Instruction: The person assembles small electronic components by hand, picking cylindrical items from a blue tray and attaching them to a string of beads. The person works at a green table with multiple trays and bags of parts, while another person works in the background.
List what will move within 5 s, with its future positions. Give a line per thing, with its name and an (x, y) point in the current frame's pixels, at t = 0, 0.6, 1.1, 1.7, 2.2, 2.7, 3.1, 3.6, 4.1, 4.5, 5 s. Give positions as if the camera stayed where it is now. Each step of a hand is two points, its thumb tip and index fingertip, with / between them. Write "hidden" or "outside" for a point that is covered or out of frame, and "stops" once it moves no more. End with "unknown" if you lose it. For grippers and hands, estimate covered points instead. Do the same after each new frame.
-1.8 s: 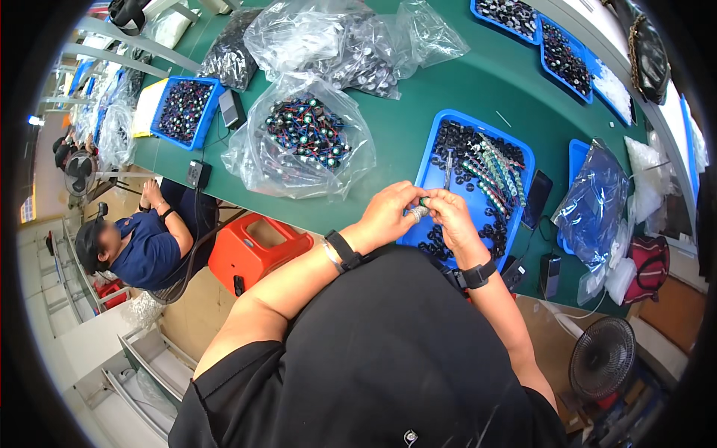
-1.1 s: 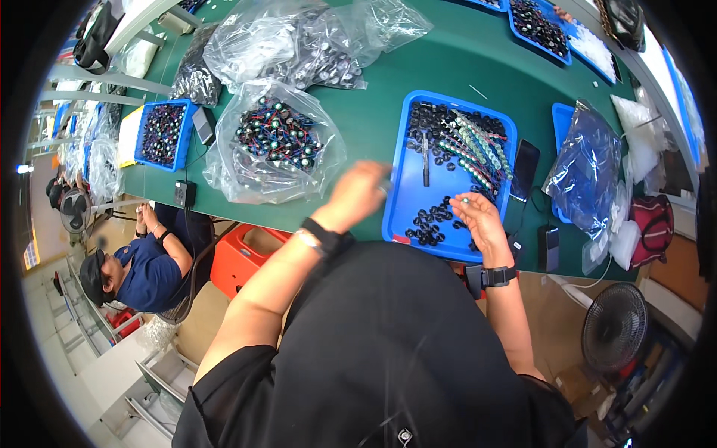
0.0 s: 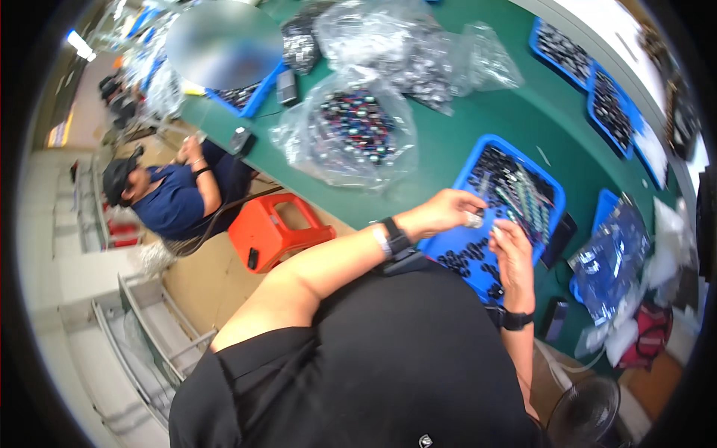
short strip of round green circuit boards: (495, 224) (485, 223) (490, 221) (490, 219) (488, 237) hidden hidden hidden hidden hidden hidden
long strip of round green circuit boards: hidden hidden hidden hidden hidden hidden hidden (516, 199) (521, 206) (523, 214) (492, 222)
small black round cap: (481, 212) (479, 220) (483, 220) (449, 198) (415, 178) hidden hidden hidden hidden hidden hidden
left hand: (477, 222)/(485, 207) (477, 232)/(487, 216) (483, 227)/(485, 214) (450, 201)/(450, 200) (410, 178)/(412, 172) (406, 158)/(412, 146) (457, 260)/(463, 261) (453, 255)/(458, 253) (445, 256)/(451, 251) (458, 227)/(460, 224) (478, 210)/(481, 210)
right hand: (498, 232)/(496, 223) (486, 226)/(485, 218) (485, 227)/(493, 216) (491, 220)/(491, 215) (494, 231)/(492, 231) (508, 213)/(513, 208) (499, 211)/(505, 202) (512, 208)/(515, 203) (529, 213)/(535, 204) (525, 218)/(526, 210) (496, 227)/(490, 223)

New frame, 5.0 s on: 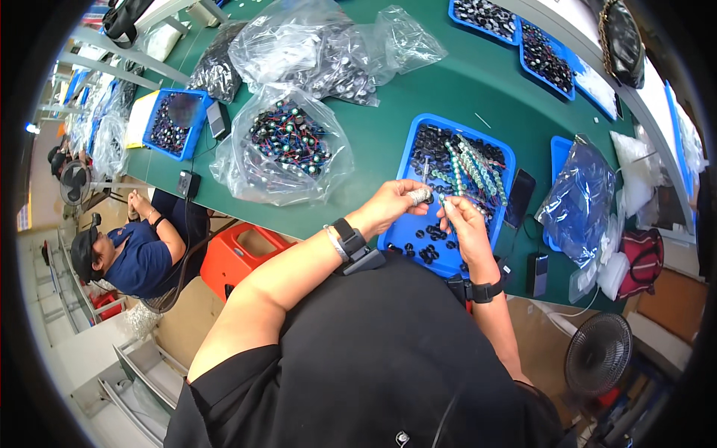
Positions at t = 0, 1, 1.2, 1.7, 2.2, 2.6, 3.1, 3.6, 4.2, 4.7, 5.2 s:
dark metal tweezers: (426, 170) (426, 170) (426, 170) (426, 170) (423, 181) (426, 174) (399, 192) (376, 199) (370, 199) (403, 191) (424, 193)
long strip of round green circuit boards: (443, 200) (437, 209) (439, 212) (427, 215) (433, 191) (433, 186) (412, 205) (388, 211) (403, 203) (417, 196) (416, 198)
small black round cap: (430, 198) (431, 205) (431, 208) (418, 191) (375, 200) (372, 198) (375, 197) (375, 198) (373, 198) (393, 200) (397, 207)
left hand: (425, 193)/(429, 192) (427, 214)/(437, 198) (428, 212)/(433, 199) (413, 194)/(411, 185) (374, 200)/(373, 194) (364, 198)/(365, 185) (372, 206)/(376, 192) (372, 205)/(376, 192) (370, 203)/(375, 191) (392, 211)/(394, 195) (397, 217)/(401, 201)
right hand: (448, 205)/(442, 202) (439, 209)/(437, 211) (437, 211)/(434, 214) (428, 218)/(424, 220) (423, 193)/(437, 187) (429, 188)/(436, 179) (408, 205)/(412, 195) (390, 212)/(388, 199) (383, 208)/(382, 203) (401, 195)/(400, 197) (399, 203)/(396, 206)

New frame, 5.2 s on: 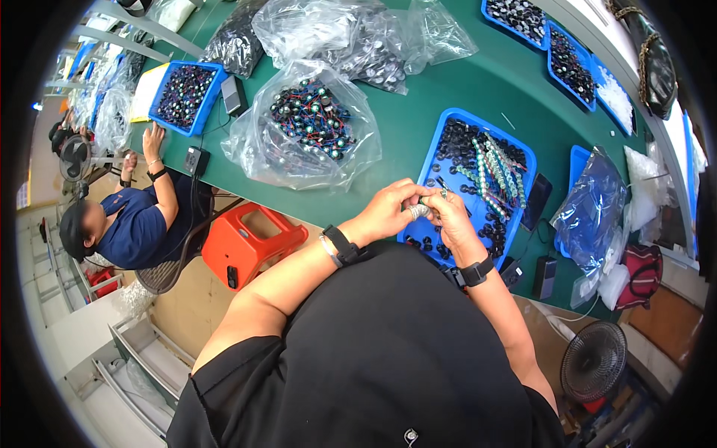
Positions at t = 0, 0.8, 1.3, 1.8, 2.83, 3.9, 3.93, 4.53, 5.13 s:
long strip of round green circuit boards: (444, 194) (473, 228) (462, 219) (456, 206) (442, 222) (465, 224) (466, 225) (455, 204) (450, 207)
small black round cap: hidden hidden (457, 203) (450, 200) (413, 177) hidden hidden hidden hidden
left hand: (424, 211)/(429, 196) (433, 233)/(436, 222) (451, 211)/(455, 198) (447, 210)/(453, 193) (412, 180)/(410, 174) (429, 190)/(428, 182) (428, 191)/(427, 183) (443, 208)/(449, 192) (443, 204)/(442, 198)
right hand: (427, 197)/(423, 200) (477, 215)/(471, 211) (467, 212)/(458, 206) (460, 207)/(455, 207) (441, 210)/(437, 211) (468, 215)/(463, 209) (468, 215)/(463, 210) (459, 207)/(455, 201) (447, 209)/(444, 207)

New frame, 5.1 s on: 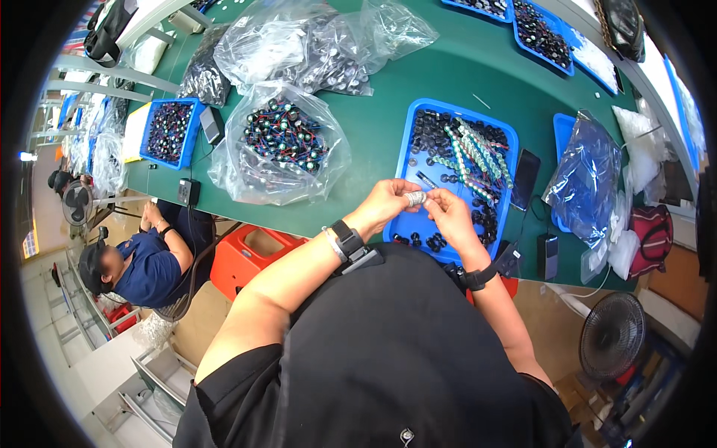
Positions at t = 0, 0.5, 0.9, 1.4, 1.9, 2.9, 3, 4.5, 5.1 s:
dark metal tweezers: (428, 181) (428, 181) (428, 182) (383, 189) (368, 188) hidden hidden (420, 189) (420, 189)
long strip of round green circuit boards: (430, 199) (419, 202) (440, 192) (393, 197) (397, 193) (407, 185) (408, 186) (436, 211) (418, 196)
small black round cap: (423, 196) (397, 168) (374, 191) (367, 185) (368, 187) (396, 188) (397, 189) hidden hidden
small black round cap: hidden hidden hidden hidden hidden hidden hidden (430, 208) (413, 193)
left hand: (421, 197)/(421, 191) (394, 171)/(393, 164) (370, 190)/(369, 181) (358, 196)/(363, 178) (365, 196)/(368, 181) (396, 201)/(398, 183) (397, 202)/(399, 184) (428, 218)/(429, 205) (408, 203)/(413, 188)
right hand: (426, 202)/(424, 200) (423, 204)/(418, 201) (435, 191)/(442, 182) (396, 197)/(402, 195) (382, 198)/(383, 192) (397, 187)/(392, 188) (399, 189)/(394, 190) (440, 213)/(434, 209) (422, 198)/(417, 193)

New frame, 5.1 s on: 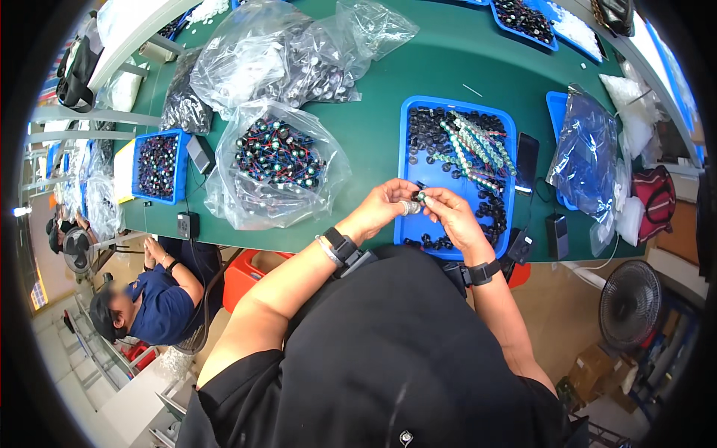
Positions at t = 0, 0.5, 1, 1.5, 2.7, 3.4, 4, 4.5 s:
dark metal tweezers: (421, 186) (421, 186) (421, 186) (421, 186) (384, 193) (402, 178) (419, 173) (419, 173)
small black round cap: (418, 196) (415, 183) (418, 191) (409, 192) (376, 190) (375, 188) (406, 197) hidden
left hand: (415, 207)/(417, 191) (416, 192)/(415, 177) (415, 193)/(417, 185) (406, 191)/(406, 187) (373, 202)/(376, 185) (377, 197)/(376, 182) (408, 210)/(408, 191) (322, 176)/(306, 156)
right hand: (429, 200)/(422, 195) (425, 188)/(422, 187) (424, 195)/(422, 192) (417, 206)/(415, 207) (392, 198)/(398, 195) (410, 187)/(413, 185) (409, 194)/(406, 198) (440, 186)/(434, 182)

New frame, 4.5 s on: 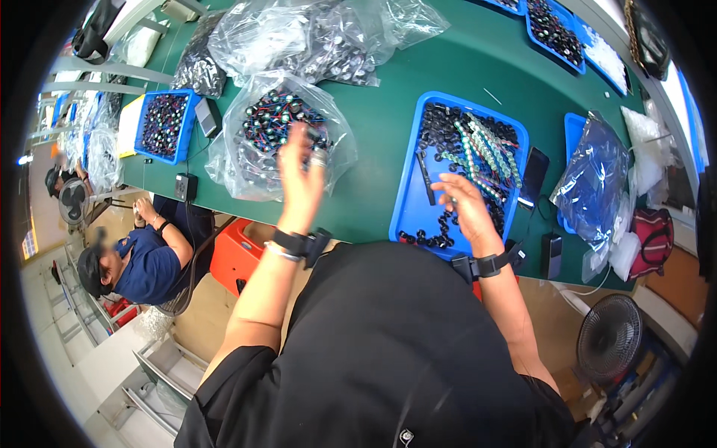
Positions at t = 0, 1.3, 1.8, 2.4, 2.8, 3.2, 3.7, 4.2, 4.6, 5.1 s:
small black round cap: hidden (434, 197) (434, 194) (429, 199) (385, 169) (354, 158) hidden hidden hidden hidden
left hand: (329, 157)/(316, 134) (427, 203)/(434, 193) (433, 206)/(438, 186) (425, 198)/(427, 193) (384, 171)/(385, 165) (349, 160)/(350, 150) (409, 199)/(414, 186) (416, 198)/(417, 187) (408, 207)/(409, 202) (420, 206)/(416, 200)
right hand: (445, 186)/(439, 180) (450, 200)/(442, 193) (444, 197)/(442, 192) (434, 203)/(430, 200) (440, 192)/(436, 189) (445, 200)/(442, 197) (456, 202)/(453, 198) (450, 202)/(447, 199) stops

